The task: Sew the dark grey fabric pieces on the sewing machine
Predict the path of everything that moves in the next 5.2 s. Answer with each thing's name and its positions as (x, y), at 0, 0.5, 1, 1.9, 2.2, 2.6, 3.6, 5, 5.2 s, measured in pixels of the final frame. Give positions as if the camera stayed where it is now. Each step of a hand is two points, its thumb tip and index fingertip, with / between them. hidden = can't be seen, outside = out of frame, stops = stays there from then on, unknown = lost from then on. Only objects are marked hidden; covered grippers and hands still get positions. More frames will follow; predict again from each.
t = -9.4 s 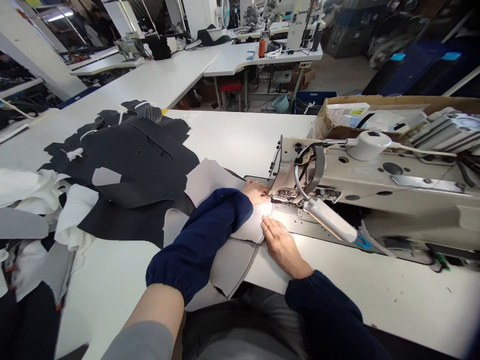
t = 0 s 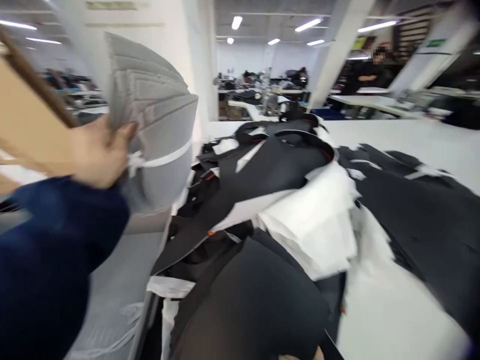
tied bundle of grey fabric pieces: hidden hidden outside (337, 358) stops
stack of rounded dark grey fabric pieces: hidden hidden hidden outside (398, 335) (396, 341) stops
large dark grey fabric panel: hidden (440, 259) (440, 259) (440, 259) (440, 259) (434, 261) outside outside outside

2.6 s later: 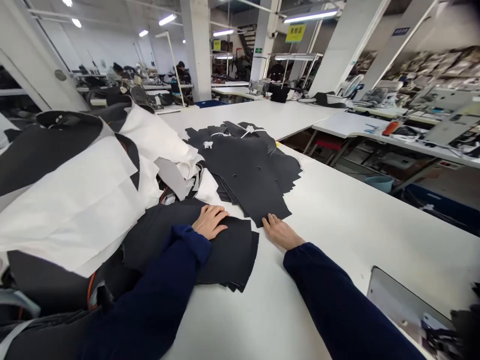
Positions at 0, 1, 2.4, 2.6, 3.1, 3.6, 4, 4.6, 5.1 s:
rounded fabric piece with light grey back: hidden (365, 328) (354, 304) (356, 304) (358, 305) (365, 311) (362, 310) (363, 294) (366, 288)
large dark grey fabric panel: (251, 180) (281, 222) (277, 212) (278, 212) (278, 212) (284, 213) (282, 211) (277, 210) (276, 210)
left hand: (227, 225)/(228, 216) outside (411, 339)/(397, 329) (414, 336)/(402, 330) (423, 340)/(408, 329) outside outside (394, 359)/outside (387, 342)/(410, 359)
right hand: (272, 226)/(264, 219) outside outside outside outside outside outside outside outside

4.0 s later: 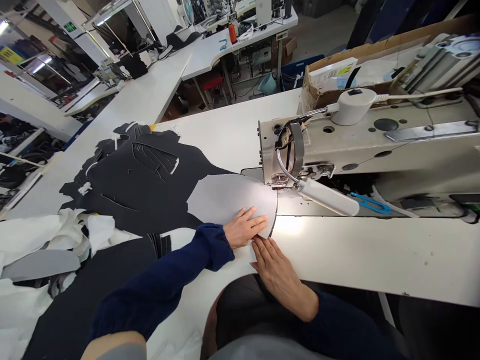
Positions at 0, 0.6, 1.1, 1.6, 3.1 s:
rounded fabric piece with light grey back: (233, 203) (230, 193) (229, 188) (230, 187) (226, 175)
large dark grey fabric panel: (150, 192) (148, 194) (147, 194) (150, 192) (133, 195)
left hand: (250, 232)/(266, 224) (258, 211)/(272, 202) (254, 205)/(270, 200) (261, 208)/(270, 200) (225, 191)/(230, 184)
right hand: (253, 259)/(252, 242) (266, 232)/(262, 219) (273, 221)/(268, 215) (280, 219)/(269, 212) (272, 215)/(261, 206)

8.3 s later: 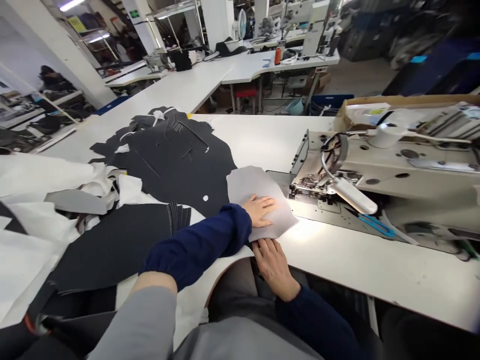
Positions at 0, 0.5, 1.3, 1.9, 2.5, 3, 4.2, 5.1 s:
rounded fabric piece with light grey back: (259, 200) (241, 204) (247, 198) (254, 195) (254, 194) (256, 193) (254, 183) (252, 173)
large dark grey fabric panel: (187, 175) (183, 168) (184, 168) (192, 178) (191, 177) (192, 182) stops
left hand: (270, 223)/(281, 209) (268, 216)/(268, 209) (282, 197)/(279, 198) (288, 190)/(285, 189) (269, 228)/(280, 217) (269, 217)/(285, 216) (273, 211)/(287, 208) (280, 196)/(289, 191)
right hand: (258, 251)/(252, 244) (263, 251)/(255, 246) (272, 240)/(267, 239) (285, 232)/(275, 229) (278, 235)/(271, 228) (286, 231)/(274, 226) (291, 223)/(283, 217) (294, 220)/(288, 213)

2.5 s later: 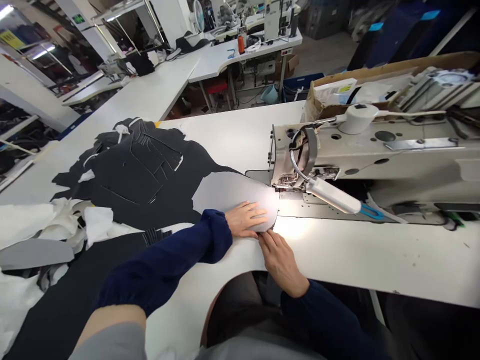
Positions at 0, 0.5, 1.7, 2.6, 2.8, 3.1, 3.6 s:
rounded fabric piece with light grey back: (235, 201) (237, 199) (233, 189) (231, 177) (230, 178) (232, 175) (226, 187)
large dark grey fabric panel: (157, 200) (160, 205) (165, 206) (166, 204) (167, 203) (170, 200) (163, 208)
left hand: (257, 236)/(267, 220) (254, 223)/(272, 217) (258, 215)/(272, 208) (262, 197)/(272, 189) (264, 196)/(273, 190) (252, 190)/(258, 186) (237, 202)/(241, 199)
right hand: (266, 244)/(257, 236) (274, 237)/(261, 233) (277, 227)/(269, 220) (280, 221)/(274, 214) (280, 230)/(275, 221) (279, 231)/(275, 221) (281, 234)/(283, 219)

